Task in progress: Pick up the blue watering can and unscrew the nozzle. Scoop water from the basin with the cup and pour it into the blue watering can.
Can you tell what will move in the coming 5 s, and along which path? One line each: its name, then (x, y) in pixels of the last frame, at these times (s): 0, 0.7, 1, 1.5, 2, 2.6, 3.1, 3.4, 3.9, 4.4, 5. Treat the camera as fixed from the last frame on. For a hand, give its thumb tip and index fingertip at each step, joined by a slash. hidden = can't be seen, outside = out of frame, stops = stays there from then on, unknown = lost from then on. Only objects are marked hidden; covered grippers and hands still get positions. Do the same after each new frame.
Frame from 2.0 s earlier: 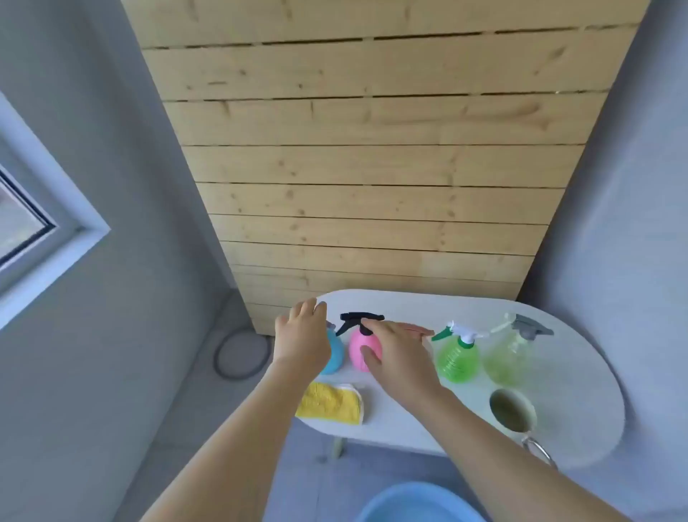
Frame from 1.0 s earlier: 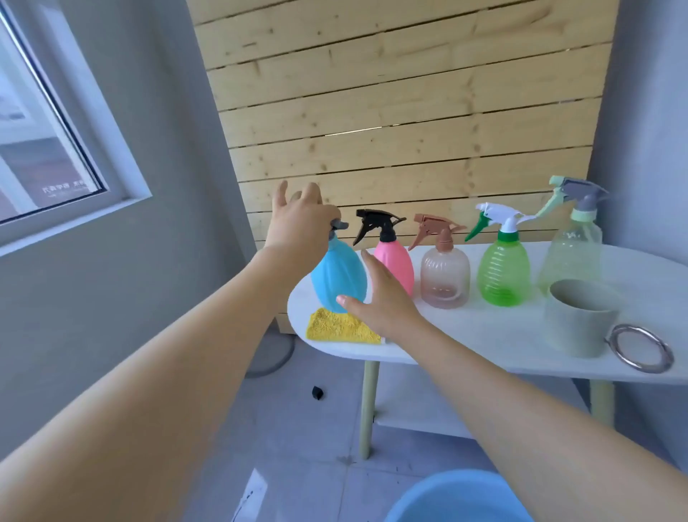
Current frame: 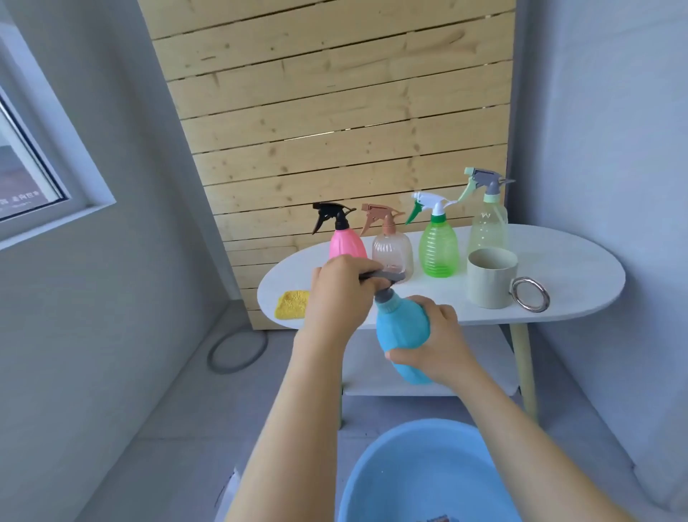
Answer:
blue spray bottle body: (406, 338) (434, 354) (430, 336) (460, 327) (476, 342) (462, 343) (447, 328) (442, 330) (445, 333) (402, 399) (395, 504)
grey and turquoise spray nozzle: (380, 282) (380, 319) (371, 309) (359, 310) (365, 319) (383, 305) stops
cream cup with ring handle: (491, 278) (491, 278) (491, 278) (491, 278) (491, 278) (491, 278) (491, 278) (491, 278) (491, 281) (465, 379) (462, 501)
left hand: (378, 276)/(391, 277) (381, 311)/(364, 318) (363, 307)/(357, 278) (344, 289)/(350, 317) (353, 310)/(365, 320) (397, 318)/(393, 297) (450, 341)/(421, 295) (463, 342)/(423, 296) (469, 342)/(432, 304) (425, 405)/(397, 355) (423, 513)/(388, 465)
right hand: (386, 354)/(403, 300) (422, 377)/(406, 311) (418, 359)/(410, 292) (447, 344)/(450, 284) (446, 346)/(471, 301) (437, 347)/(460, 304) (433, 322)/(445, 290) (470, 291)/(482, 282) (516, 276)/(515, 300) (481, 353)/(530, 402) (464, 497)/outside

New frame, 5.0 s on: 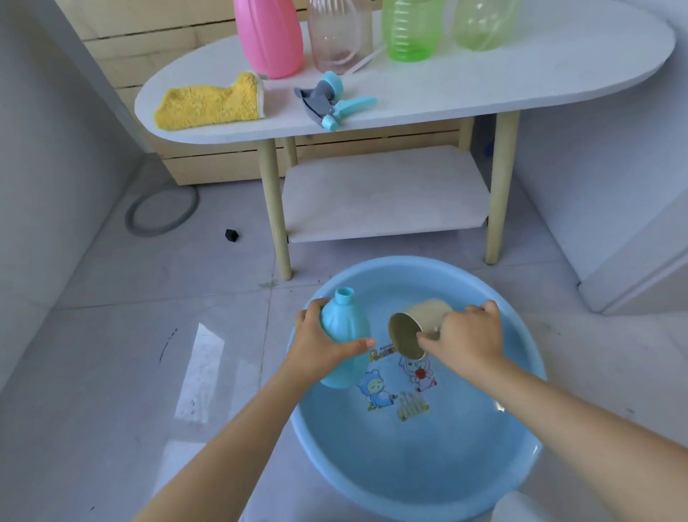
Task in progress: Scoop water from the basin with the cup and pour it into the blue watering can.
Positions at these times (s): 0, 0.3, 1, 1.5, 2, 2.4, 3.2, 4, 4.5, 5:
blue spray bottle body: (344, 339) (358, 349) (370, 350) (382, 349) (385, 350) (383, 349) (382, 349) stops
cream cup with ring handle: (418, 328) (440, 322) (421, 329) (411, 286) (406, 280) (406, 273) (402, 271) (393, 270) (391, 268) (407, 263)
left hand: (376, 343)/(337, 304) (387, 349)/(347, 312) (397, 361)/(364, 316) (407, 365)/(376, 314) (412, 363)/(379, 311) (410, 362)/(377, 311) (408, 362)/(375, 312) (408, 363)/(373, 314) (408, 361)/(373, 312) (406, 361)/(367, 306)
right hand: (422, 324)/(449, 345) (437, 332)/(464, 342) (435, 321)/(458, 348) (430, 290)/(463, 319) (421, 292)/(450, 313) (420, 286)/(449, 307) (416, 286)/(446, 302) (409, 288)/(442, 301) (409, 287)/(443, 298) (418, 276)/(447, 298)

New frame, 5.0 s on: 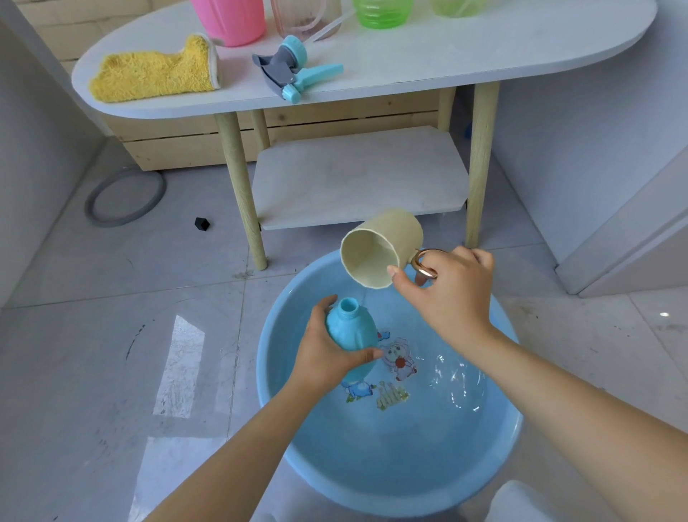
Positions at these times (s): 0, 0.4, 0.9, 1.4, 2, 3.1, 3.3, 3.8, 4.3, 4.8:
cream cup with ring handle: (381, 249) (413, 288) (415, 317) (407, 303) (382, 268) (373, 260) (372, 258) (370, 256) stops
right hand: (392, 263)/(424, 285) (417, 307)/(445, 319) (414, 325)/(438, 336) (423, 299)/(439, 323) (404, 273)/(432, 301) (390, 273)/(425, 294) (391, 272)/(423, 294) (389, 271)/(422, 290) stops

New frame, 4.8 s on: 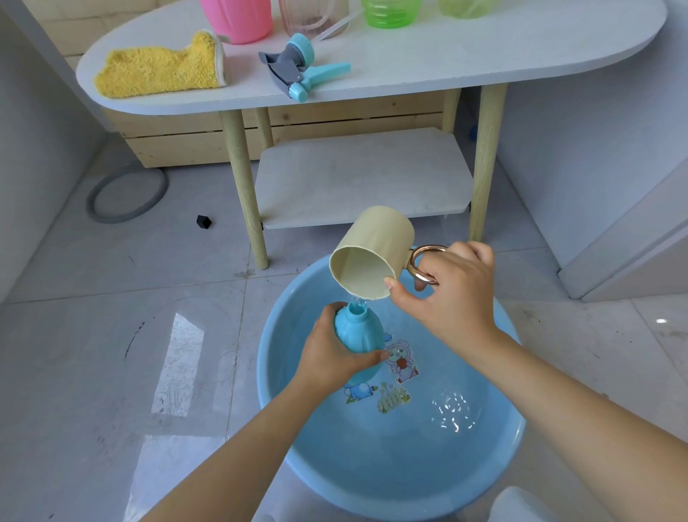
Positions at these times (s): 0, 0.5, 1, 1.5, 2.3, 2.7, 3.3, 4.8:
cream cup with ring handle: (372, 253) (367, 252) (363, 254) (365, 252) (426, 313) (419, 325) (406, 299) (367, 264)
right hand: (390, 271)/(425, 288) (387, 273)/(422, 285) (385, 275)/(422, 285) (386, 274)/(423, 287) (429, 320)/(454, 334) (424, 330)/(451, 344) (424, 301)/(448, 323) (388, 282)/(422, 296)

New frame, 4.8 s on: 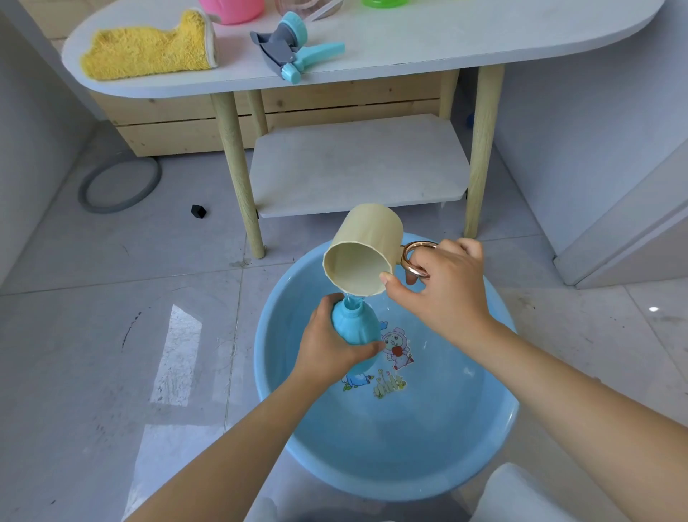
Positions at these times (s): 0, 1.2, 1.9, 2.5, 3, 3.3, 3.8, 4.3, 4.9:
cream cup with ring handle: (362, 250) (357, 244) (353, 243) (350, 243) (374, 235) (411, 275) (421, 304) (409, 285) (363, 256)
right hand: (384, 268)/(418, 281) (381, 265)/(415, 276) (377, 267)/(414, 274) (377, 268)/(415, 273) (388, 254)/(422, 274) (412, 279)/(436, 295) (422, 314)/(446, 318) (423, 284)/(449, 309) (381, 276)/(417, 290)

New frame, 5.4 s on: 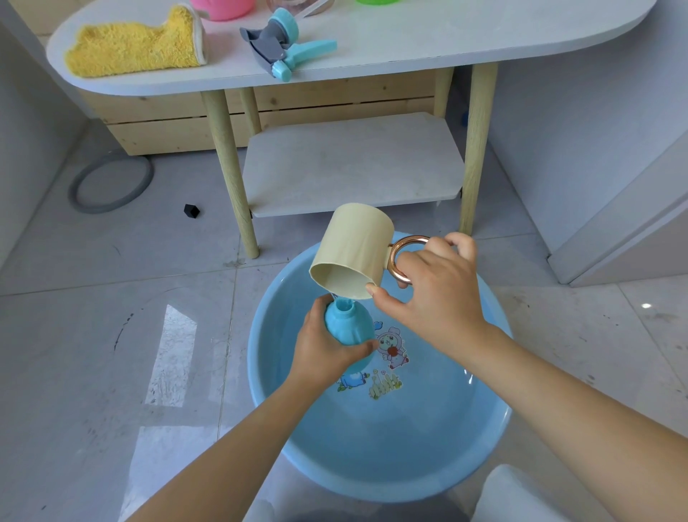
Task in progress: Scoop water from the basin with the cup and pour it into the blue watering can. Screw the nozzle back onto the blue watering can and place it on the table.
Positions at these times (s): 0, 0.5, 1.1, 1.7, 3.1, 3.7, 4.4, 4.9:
blue spray bottle body: (349, 335) (348, 335) (348, 334) (332, 292) outside outside outside outside
grey and turquoise spray nozzle: (277, 45) (277, 45) (277, 45) (277, 45) (277, 45) (277, 45) (300, 30) outside
cream cup with ring handle: (351, 251) (349, 248) (344, 253) (404, 219) outside outside stops
left hand: (378, 342)/(341, 297) (377, 343)/(342, 299) (377, 341)/(341, 297) (361, 304)/(324, 260) outside outside outside/(317, 4) outside
right hand: (374, 272)/(410, 282) (372, 272)/(408, 277) (371, 278)/(406, 280) (430, 210)/(435, 259) outside outside outside outside

